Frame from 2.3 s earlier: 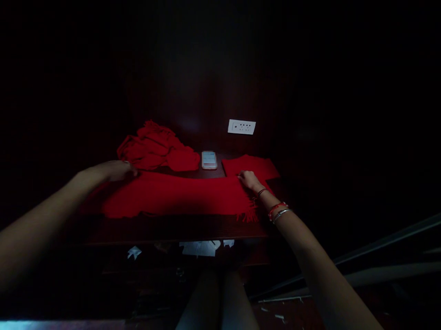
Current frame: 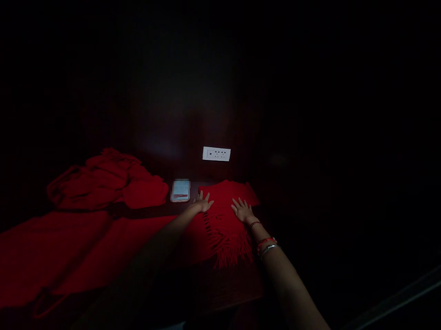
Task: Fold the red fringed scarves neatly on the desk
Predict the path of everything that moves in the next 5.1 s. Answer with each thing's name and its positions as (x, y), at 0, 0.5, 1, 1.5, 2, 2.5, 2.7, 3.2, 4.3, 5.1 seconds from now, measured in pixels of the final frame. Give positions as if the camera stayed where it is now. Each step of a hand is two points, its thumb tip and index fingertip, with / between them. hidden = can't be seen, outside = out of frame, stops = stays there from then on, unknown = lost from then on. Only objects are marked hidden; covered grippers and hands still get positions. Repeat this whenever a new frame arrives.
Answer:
long red fringed scarf: (114, 249) (99, 249) (86, 255) (85, 254) (86, 255) (77, 258) (78, 258) (78, 258) (107, 251) (107, 249)
left hand: (214, 200)/(208, 193) (180, 238)/(181, 221) (133, 260)/(146, 238) (161, 240)/(166, 225) (161, 239)/(166, 224) (161, 238)/(165, 224) (160, 239)/(165, 224) (161, 237)/(164, 225) (203, 221)/(205, 208) (205, 232)/(206, 220)

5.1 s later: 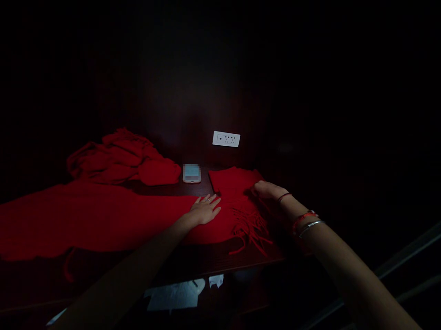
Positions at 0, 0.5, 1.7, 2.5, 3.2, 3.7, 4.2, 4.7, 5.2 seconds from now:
right hand: (256, 194)/(252, 198) (236, 199)/(229, 201) (254, 202)/(252, 205) (225, 211)/(224, 202) (261, 204)/(255, 205) (232, 229)/(227, 220) (270, 215)/(265, 217) (247, 232)/(242, 235) (233, 211)/(227, 212)

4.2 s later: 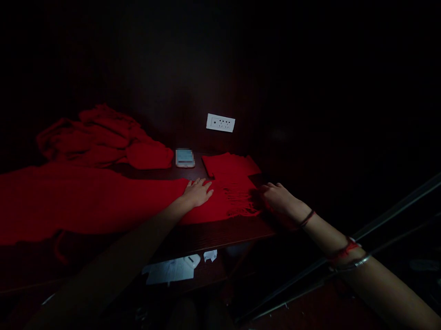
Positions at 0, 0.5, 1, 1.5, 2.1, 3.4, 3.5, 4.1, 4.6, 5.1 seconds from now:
long red fringed scarf: (118, 204) (117, 203) (116, 203) (117, 202) (116, 201) (166, 200) (167, 198) (177, 204) stops
right hand: (263, 196)/(258, 199) (242, 212)/(237, 215) (228, 194)/(223, 194) unknown

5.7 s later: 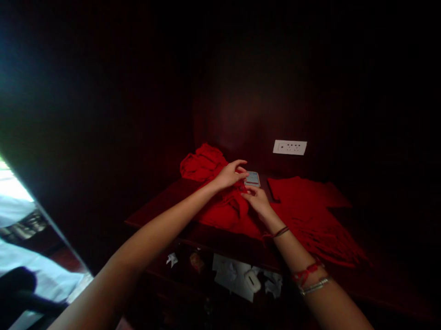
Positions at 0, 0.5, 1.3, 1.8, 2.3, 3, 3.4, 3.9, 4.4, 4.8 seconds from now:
long red fringed scarf: (248, 215) (245, 213) (223, 207) (224, 211) (222, 211) (218, 206) (219, 207) (219, 207) (222, 208) (228, 206)
left hand: (246, 174)/(247, 163) (210, 189)/(210, 187) unknown
right hand: (241, 192)/(242, 188) (319, 214)/(314, 202) (312, 224)/(308, 212) (305, 207)/(309, 207) (309, 215)/(313, 216) (332, 228)/(327, 213) (313, 244)/(300, 235) (321, 223)/(310, 220) (287, 212)/(286, 208) (294, 201)/(289, 198)

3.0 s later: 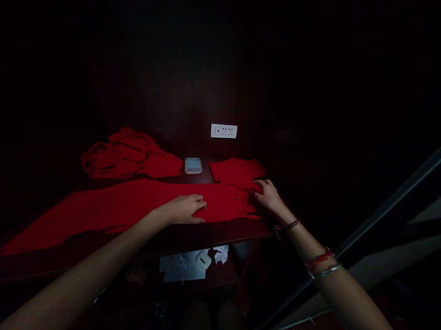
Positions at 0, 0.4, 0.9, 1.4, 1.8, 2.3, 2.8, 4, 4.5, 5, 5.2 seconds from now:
long red fringed scarf: (152, 203) (152, 204) (152, 203) (154, 203) (162, 200) (164, 199) (157, 203) (165, 194) (159, 203) (159, 199) (159, 204)
left hand: (204, 219)/(204, 209) (207, 209)/(216, 206) (218, 201)/(220, 200) (215, 177)/(215, 178) (212, 164)/(212, 168) (212, 161)/(211, 165) (190, 184)/(195, 178) unknown
right hand: (256, 193)/(253, 182) (245, 209)/(235, 205) (249, 191)/(242, 191) (224, 189)/(223, 186) (228, 178)/(225, 177) (219, 172)/(215, 167) (235, 161)/(227, 163) (241, 169)/(238, 169) (240, 213)/(233, 209) (238, 194)/(231, 190) (239, 213)/(232, 208)

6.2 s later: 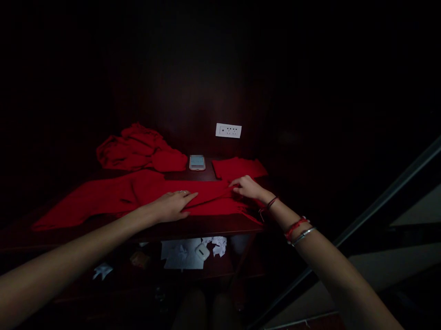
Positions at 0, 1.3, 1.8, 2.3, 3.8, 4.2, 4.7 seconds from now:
left hand: (188, 212)/(197, 195) (171, 204)/(180, 204) (167, 212)/(178, 209) (212, 195)/(213, 189) (209, 176)/(210, 179) (209, 176)/(209, 179) (203, 177)/(200, 183)
right hand: (235, 189)/(229, 189) (236, 211)/(230, 207) (239, 209)/(234, 204) (251, 203)/(242, 201) (229, 178)/(226, 173) (222, 179)/(220, 180) (218, 179)/(215, 180)

